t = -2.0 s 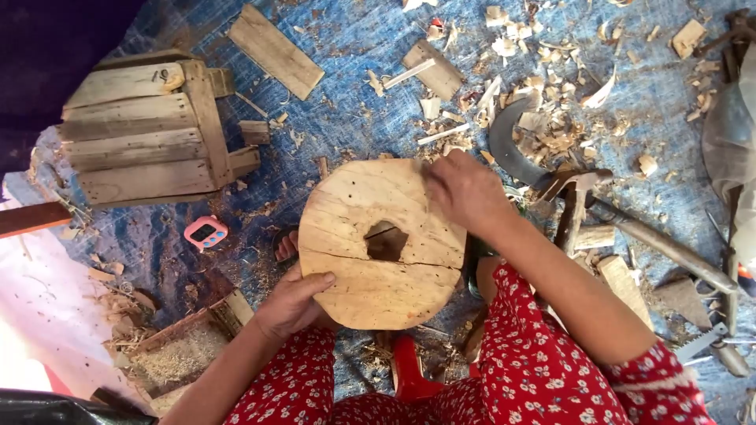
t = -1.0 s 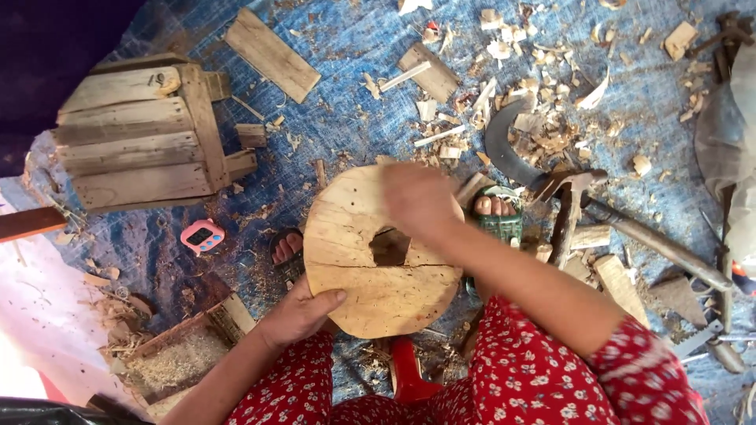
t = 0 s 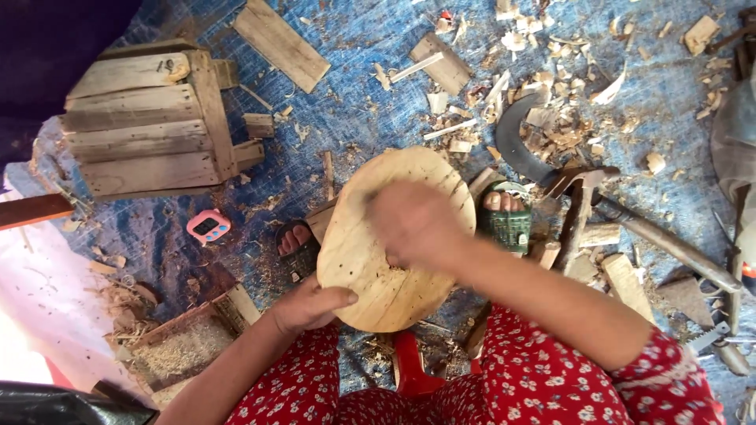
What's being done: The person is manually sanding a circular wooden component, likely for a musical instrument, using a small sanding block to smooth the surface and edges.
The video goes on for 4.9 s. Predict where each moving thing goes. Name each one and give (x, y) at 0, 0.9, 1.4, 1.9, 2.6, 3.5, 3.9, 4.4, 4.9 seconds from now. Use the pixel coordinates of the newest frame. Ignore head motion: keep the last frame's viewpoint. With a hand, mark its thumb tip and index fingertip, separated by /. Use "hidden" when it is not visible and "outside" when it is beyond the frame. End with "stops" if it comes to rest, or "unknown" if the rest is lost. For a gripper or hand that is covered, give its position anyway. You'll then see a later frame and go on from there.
round wooden disc with center hole: (393, 240) (397, 237) (390, 247) (399, 241) (400, 241) (399, 256) (395, 257) (356, 241) (369, 233)
small dark sandpaper piece: (372, 201) (451, 120) (447, 122) (313, 265) (310, 269) hidden hidden (470, 104) (395, 178)
left hand: (359, 297)/(378, 276) (351, 310)/(367, 290) (358, 298)/(371, 302) (354, 310)/(365, 304) (356, 309)/(357, 304) (360, 305)/(370, 287) (352, 309)/(366, 274) (316, 294)/(326, 266) (335, 281)/(346, 249)
right hand: (372, 207)/(400, 240) (458, 110)/(453, 132) (459, 119)/(447, 136) (323, 275)/(307, 267) (319, 277)/(311, 282) (374, 200)/(361, 206) (418, 169)/(378, 154) (475, 107)/(468, 94) (399, 181)/(395, 170)

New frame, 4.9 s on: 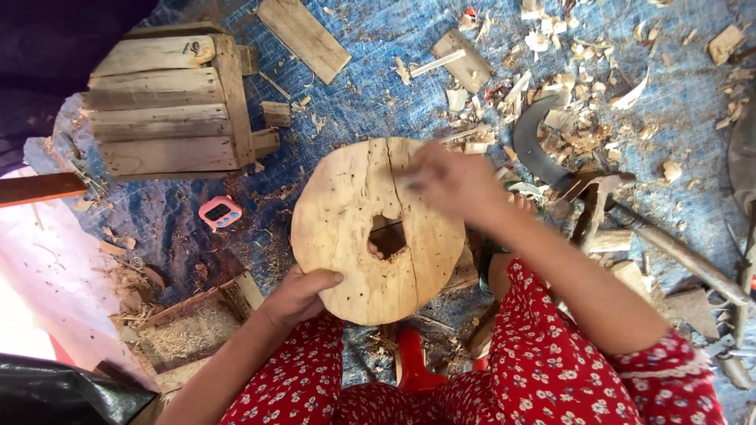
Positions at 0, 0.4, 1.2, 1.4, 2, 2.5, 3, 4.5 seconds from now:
round wooden disc with center hole: (378, 231) (383, 233) (381, 212) (382, 207) (396, 202) (386, 194) (389, 202) (403, 199)
small dark sandpaper piece: (408, 177) (403, 168) (433, 152) (436, 202) (477, 195) (455, 197) (434, 258) (358, 186)
left hand: (342, 278)/(354, 247) (346, 280)/(359, 247) (327, 225)/(327, 217) (332, 216)/(329, 210) (353, 212)/(346, 210) (341, 206)/(337, 201) (353, 209)/(346, 210) (351, 225)/(342, 196)
right hand: (412, 180)/(408, 169) (408, 174)/(414, 170) (446, 165)/(444, 147) (428, 195)/(445, 218) (493, 197)/(485, 196) (462, 204)/(460, 193) (443, 256)/(428, 259) (380, 185)/(348, 185)

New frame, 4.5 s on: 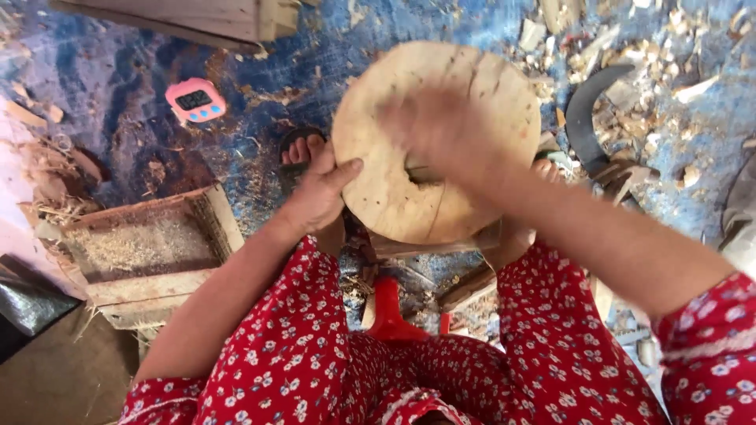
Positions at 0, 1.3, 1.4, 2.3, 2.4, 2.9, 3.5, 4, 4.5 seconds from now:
round wooden disc with center hole: (433, 144) (439, 148) (438, 146) (426, 147) (428, 150) (431, 122) (419, 125) (421, 123) (425, 132)
small dark sandpaper piece: (387, 114) (529, 104) (530, 110) (558, 129) (532, 145) (568, 145) (485, 190) (480, 147) (479, 138)
left hand: (365, 161)/(357, 122) (370, 161)/(367, 128) (366, 158)/(363, 125) (363, 153)/(360, 135) (364, 154)/(362, 137) (366, 144)/(365, 123) (359, 150)/(360, 142) (361, 151)/(362, 143) (369, 156)/(358, 155)
right hand: (412, 121)/(379, 109) (523, 121)/(532, 117) (530, 150)/(531, 113) (565, 133)/(561, 124) (537, 157)/(526, 154) (575, 154)/(578, 143) (492, 187)/(489, 190) (487, 153)/(484, 143) (479, 145)/(484, 132)

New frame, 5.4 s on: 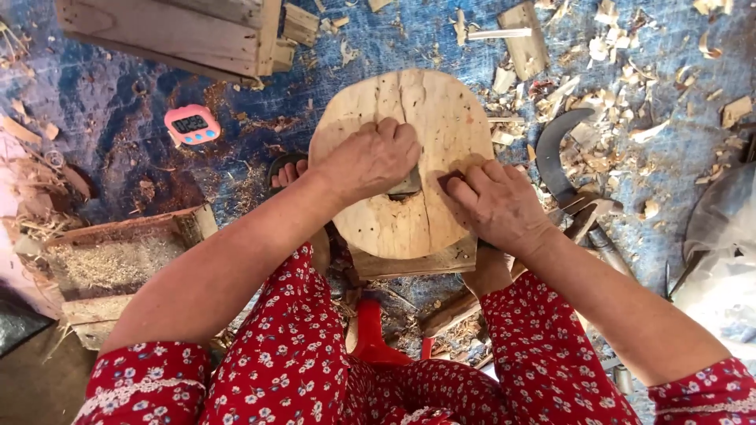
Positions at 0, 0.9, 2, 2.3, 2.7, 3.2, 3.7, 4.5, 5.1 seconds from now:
round wooden disc with center hole: (403, 165) (402, 159) (405, 159) (410, 185) (408, 190) (409, 193) (404, 209) (429, 199) (407, 200)
small dark sandpaper piece: (450, 182) (447, 183) (445, 191) (493, 177) (565, 183) (571, 182) (588, 171) (377, 193) (551, 200)
left hand: (399, 142)/(397, 145) (403, 138)/(397, 133) (383, 128)/(362, 58) (370, 163)/(338, 130) (388, 197)/(377, 151) (369, 164)/(350, 127) (347, 196)/(344, 174) (370, 219)/(378, 175) (334, 196)/(343, 178)
right hand: (446, 188)/(454, 182) (445, 194)/(450, 185) (449, 203)/(451, 193) (497, 177)/(497, 174) (561, 182)/(561, 177) (565, 182)/(566, 174) (587, 172)/(592, 170) (395, 197)/(385, 179) (542, 202)/(548, 196)

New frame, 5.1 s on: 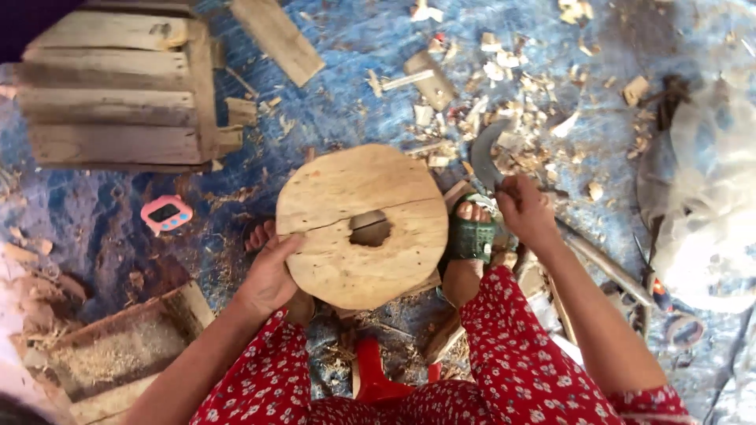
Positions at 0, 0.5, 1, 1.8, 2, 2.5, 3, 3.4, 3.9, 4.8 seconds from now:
small dark sandpaper piece: (504, 191) hidden hidden hidden hidden hidden hidden (671, 110) (557, 165) (433, 183)
left hand: (300, 239)/(306, 221) (302, 232)/(313, 218) (287, 333)/(269, 336) (297, 247)/(280, 215) (298, 254)/(281, 220) (294, 267)/(279, 231) (298, 288)/(287, 249) (301, 300)/(294, 257) (285, 211)/(268, 181) (327, 261)/(331, 241)
right hand: (497, 195)/(502, 188) (628, 151)/(633, 138) (452, 236)/(448, 222) (448, 235)/(444, 222) (446, 237)/(441, 224) (449, 235)/(444, 223) (543, 175)/(550, 149) (656, 130)/(695, 96) (551, 175)/(558, 154) (436, 194)/(438, 176)

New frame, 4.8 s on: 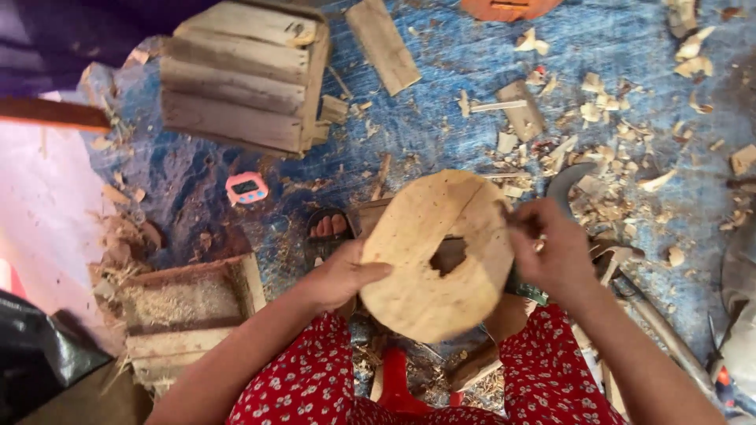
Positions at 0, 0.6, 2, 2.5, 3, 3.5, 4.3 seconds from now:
round wooden disc with center hole: (438, 255) (449, 253) (440, 235) (431, 228) (427, 231) (429, 228) (435, 226)
small dark sandpaper piece: (510, 218) (475, 193) (399, 201) (509, 178) (476, 195) (502, 224) (519, 273)
left hand: (390, 270)/(397, 252) (394, 286)/(408, 246) (394, 275)/(398, 261) (386, 249)/(386, 243) (381, 245)/(379, 241) (383, 243)/(380, 235) (386, 247)/(384, 231)
right hand: (511, 230)/(517, 213) (474, 204)/(476, 189) (425, 198)/(411, 195) (507, 186)/(509, 171) (492, 202)/(481, 198) (515, 231)/(504, 228) (518, 290)/(503, 280)

